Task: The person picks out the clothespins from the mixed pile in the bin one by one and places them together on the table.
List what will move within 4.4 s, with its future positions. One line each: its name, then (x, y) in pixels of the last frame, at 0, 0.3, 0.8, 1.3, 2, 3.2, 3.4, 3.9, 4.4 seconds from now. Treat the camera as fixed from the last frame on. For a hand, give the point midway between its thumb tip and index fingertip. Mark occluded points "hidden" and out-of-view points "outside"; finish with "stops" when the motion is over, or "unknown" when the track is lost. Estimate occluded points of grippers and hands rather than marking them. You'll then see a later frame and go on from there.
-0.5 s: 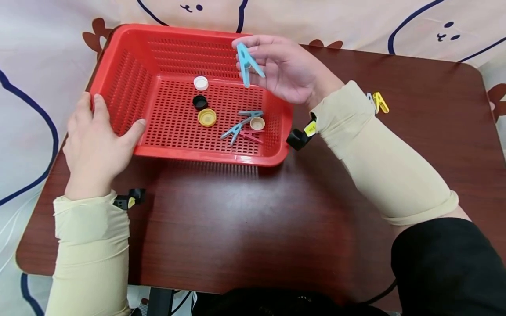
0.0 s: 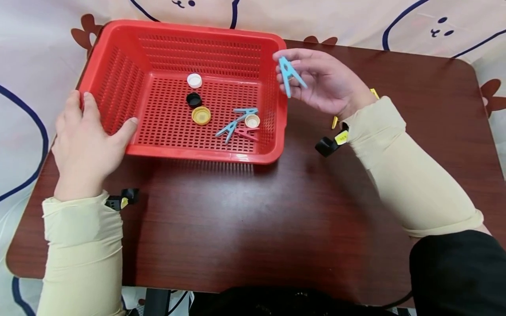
light blue clothespin: (289, 75) (316, 80) (349, 99) (366, 109) (367, 116) (353, 119) stops
right hand: (276, 61) (302, 68) (338, 87) (359, 97) (361, 106) (347, 110) (347, 110) (357, 84) (296, 67)

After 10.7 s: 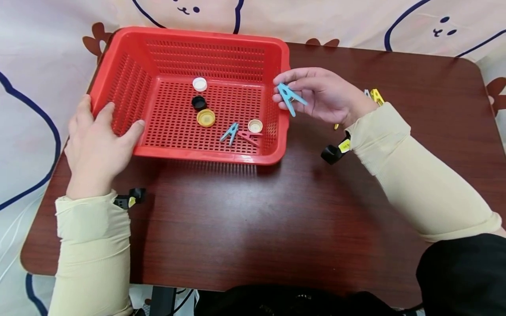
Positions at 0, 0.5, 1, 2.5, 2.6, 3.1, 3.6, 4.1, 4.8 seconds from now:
light blue clothespin: (289, 97) (330, 94) (380, 99) (377, 118) (377, 118) (374, 119) (374, 119) (369, 120) (369, 120)
right hand: (275, 84) (317, 81) (372, 86) (371, 107) (371, 107) (367, 108) (367, 108) (365, 109) (366, 116)

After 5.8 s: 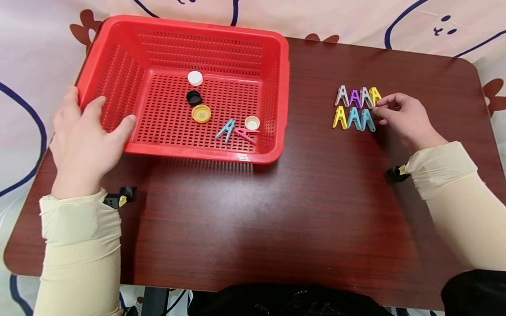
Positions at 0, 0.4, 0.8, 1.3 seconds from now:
right hand: (368, 106) (343, 76) (282, 66) (221, 69)

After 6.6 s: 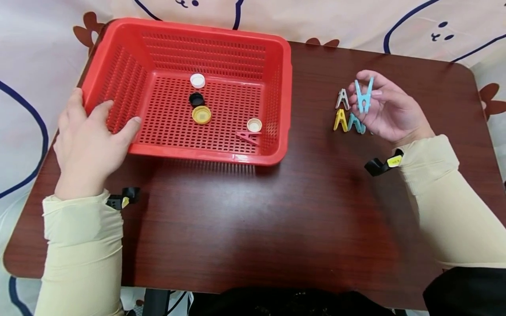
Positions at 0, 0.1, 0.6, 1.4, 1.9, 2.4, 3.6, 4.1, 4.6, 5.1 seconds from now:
light blue clothespin: (364, 97) (370, 101) (400, 116) (401, 121) (400, 119) (394, 124) (384, 123) (384, 124) (383, 124) hidden
right hand: (359, 84) (365, 89) (396, 104) (398, 112) (398, 114) (385, 122) (380, 117) (381, 115) (385, 92) (296, 79)

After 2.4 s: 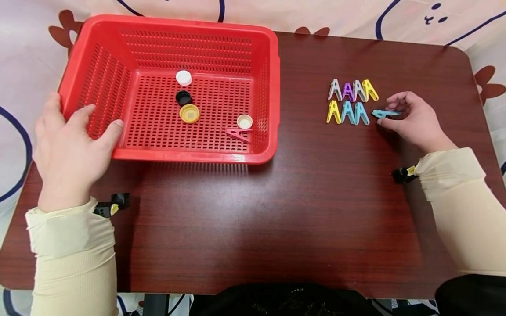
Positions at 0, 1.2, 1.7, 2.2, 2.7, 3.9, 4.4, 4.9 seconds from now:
light blue clothespin: (385, 114) (375, 114) (375, 115) (375, 115) hidden hidden hidden hidden
right hand: (377, 112) (371, 108) (373, 105) (376, 82) (283, 73) (208, 115) (206, 125) (208, 126)

